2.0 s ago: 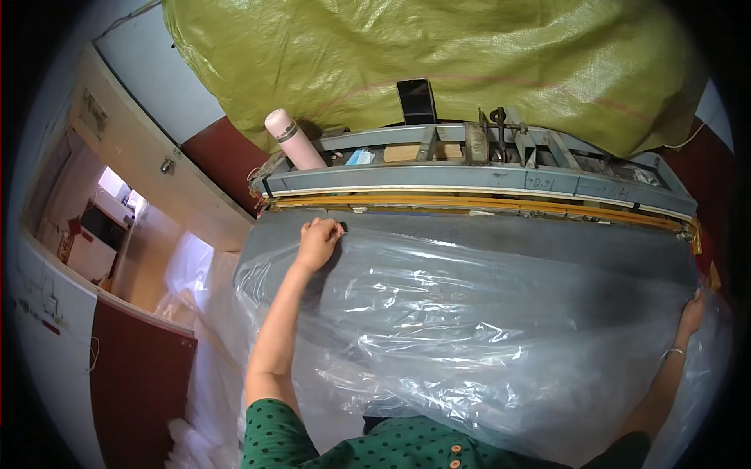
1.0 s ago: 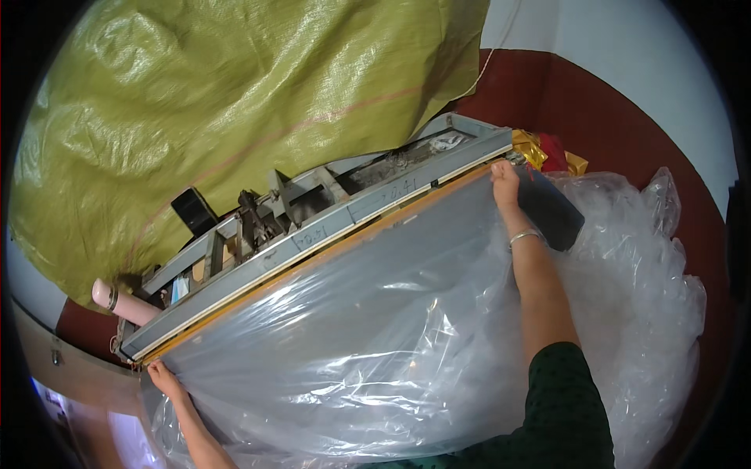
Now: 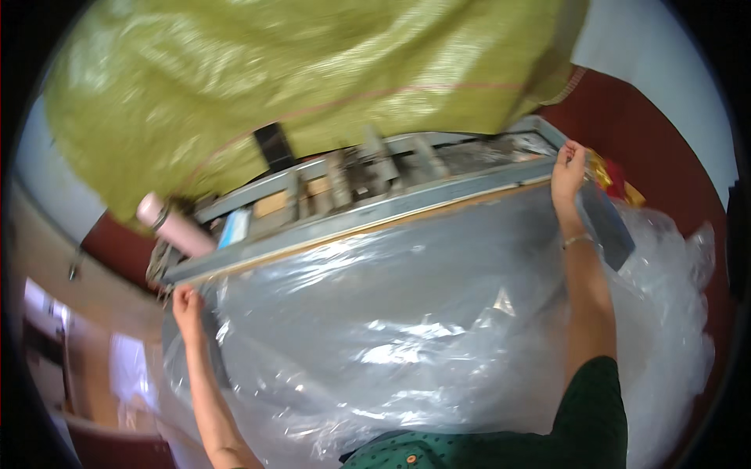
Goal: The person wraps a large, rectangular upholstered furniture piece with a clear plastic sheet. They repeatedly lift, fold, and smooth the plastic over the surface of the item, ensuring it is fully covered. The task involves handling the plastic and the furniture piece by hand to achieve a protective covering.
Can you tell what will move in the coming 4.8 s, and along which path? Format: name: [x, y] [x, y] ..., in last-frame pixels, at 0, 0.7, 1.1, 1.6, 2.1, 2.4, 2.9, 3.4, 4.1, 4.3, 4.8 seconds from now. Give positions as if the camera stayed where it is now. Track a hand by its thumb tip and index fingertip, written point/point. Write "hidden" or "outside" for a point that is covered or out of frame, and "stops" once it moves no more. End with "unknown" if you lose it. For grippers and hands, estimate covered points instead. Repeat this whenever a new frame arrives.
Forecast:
clear plastic sheet: [399, 334] [347, 374] [456, 324] [448, 343] [400, 358] [401, 351] [366, 365] [411, 351] [415, 349] [423, 337] [424, 319]
left hand: [193, 293]/[193, 292] [199, 367]/[174, 347] [314, 435]/[293, 407] [326, 436]/[323, 429] [271, 460]/[259, 450] [337, 457]/[334, 454] [76, 338]/[76, 345] [231, 343]/[218, 326] [240, 302]/[235, 301] [218, 279]/[215, 282] [198, 284]/[201, 289]
right hand: [563, 147]/[567, 144] [313, 288]/[317, 281] [607, 230]/[608, 233] [597, 214]/[602, 216] [593, 212]/[594, 217] [598, 213]/[600, 218] [594, 213]/[598, 217] [615, 224]/[618, 227] [627, 226]/[626, 224] [619, 209]/[622, 211] [580, 185]/[579, 187]

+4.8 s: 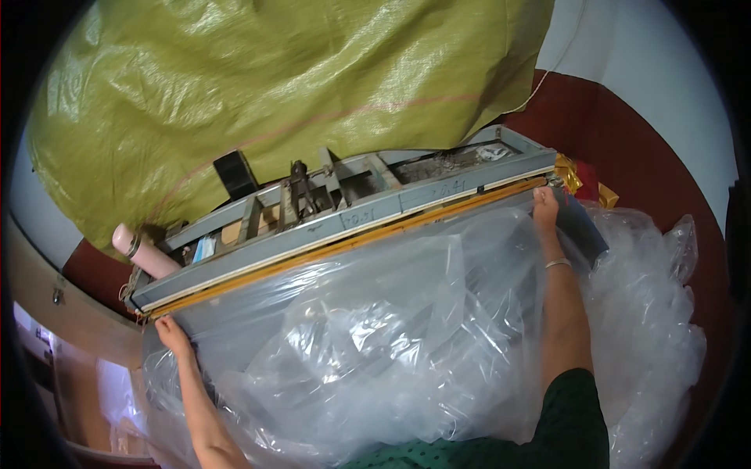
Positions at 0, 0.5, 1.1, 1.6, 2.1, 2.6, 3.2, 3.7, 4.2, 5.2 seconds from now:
clear plastic sheet: [381, 340] [371, 331] [353, 356] [377, 367] [374, 365] [375, 363] [354, 370] [347, 402] [353, 382] [343, 384]
left hand: [167, 315]/[171, 321] [161, 310]/[163, 317] [158, 320]/[157, 320] [185, 345]/[185, 344] [185, 348]/[185, 346] [186, 347]/[187, 345] [182, 352]/[182, 350] [201, 340]/[201, 339] stops

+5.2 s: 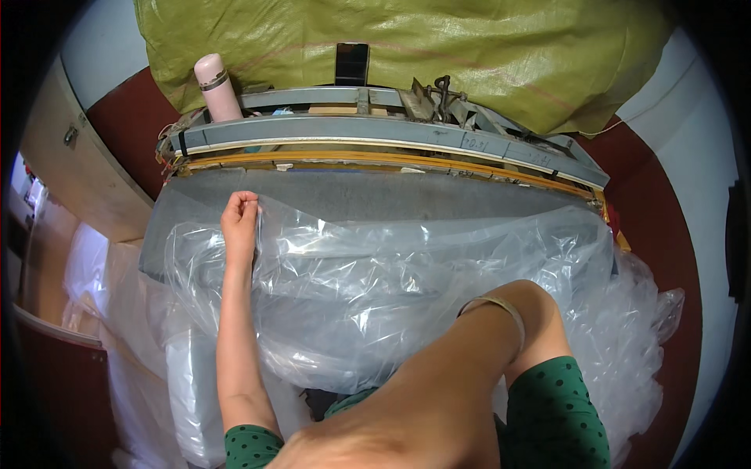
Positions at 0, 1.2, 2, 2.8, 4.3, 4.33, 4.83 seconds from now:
clear plastic sheet: [387, 293] [428, 286] [476, 294] [416, 288] [421, 314] [422, 313] [435, 294]
left hand: [254, 200]/[257, 199] [266, 296]/[252, 264] [333, 344]/[337, 348] [101, 270]/[112, 260] [224, 287]/[223, 288] [219, 272]/[217, 276] [279, 188]/[278, 186]

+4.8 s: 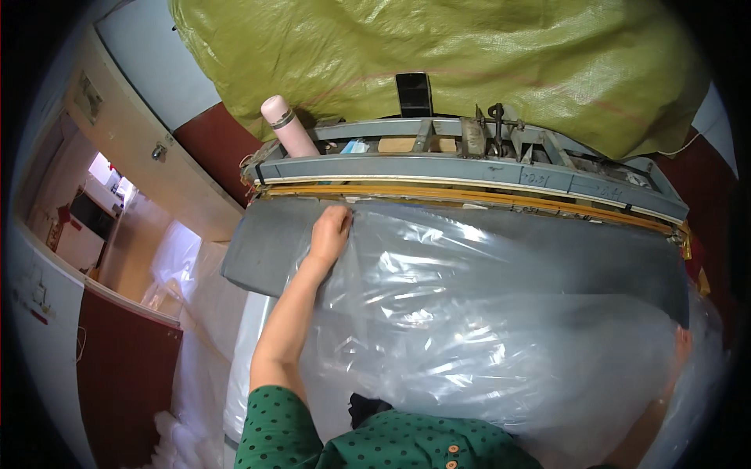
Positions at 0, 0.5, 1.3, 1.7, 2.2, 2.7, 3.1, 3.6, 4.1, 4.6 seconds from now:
clear plastic sheet: [487, 334] [486, 357] [504, 309] [489, 298] [491, 298] [486, 302] [475, 301] [486, 309] outside [617, 451]
left hand: [350, 217]/[349, 216] [355, 227]/[351, 218] [287, 171]/[290, 172] [292, 194]/[295, 199] [291, 190]/[288, 193] [288, 187]/[287, 189] [269, 211]/[268, 209] [267, 201]/[267, 202] unknown
right hand: [679, 338]/[677, 342] [676, 375]/[672, 376] [696, 256]/[697, 261] [663, 236]/[661, 239] [662, 233]/[664, 237] [664, 234]/[671, 234] [578, 419]/[587, 376] [551, 380]/[554, 372] unknown

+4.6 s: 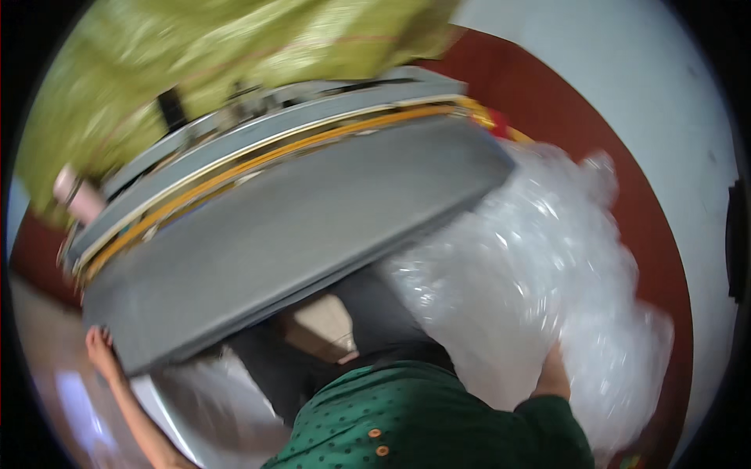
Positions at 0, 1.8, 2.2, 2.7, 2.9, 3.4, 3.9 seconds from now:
clear plastic sheet: hidden [237, 429] [213, 389] [335, 333] [261, 285] [305, 236] [304, 259]
left hand: [92, 336]/[92, 332] [252, 387]/[236, 367] [54, 367]/[59, 356] [180, 393]/[182, 388] [50, 350]/[52, 353] [105, 322]/[94, 320] [85, 346]/[80, 345]
right hand: [545, 324]/[554, 314] [307, 354]/[307, 340] [353, 314]/[345, 313] [574, 153]/[575, 147] [495, 142]/[494, 140] [471, 104]/[471, 94] [455, 153]/[469, 143]

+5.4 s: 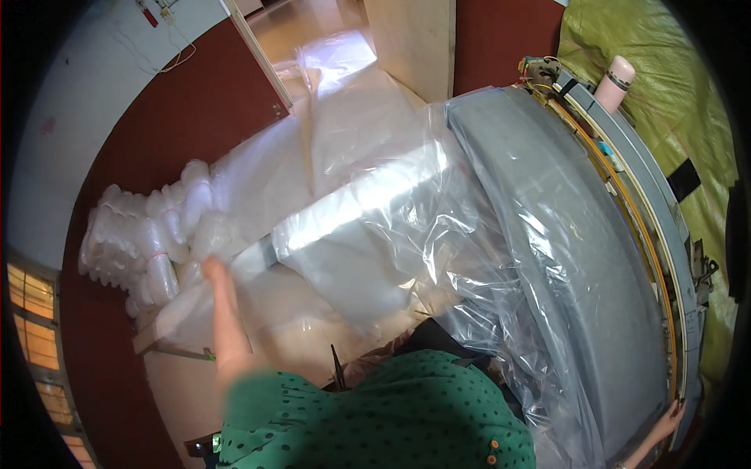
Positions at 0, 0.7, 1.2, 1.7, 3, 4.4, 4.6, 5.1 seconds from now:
clear plastic sheet: [499, 276] [578, 268] [632, 410] [593, 393] [588, 326] [588, 344] [590, 340] [602, 336]
right hand: [678, 394]/[687, 391] [532, 379]/[537, 366] unknown

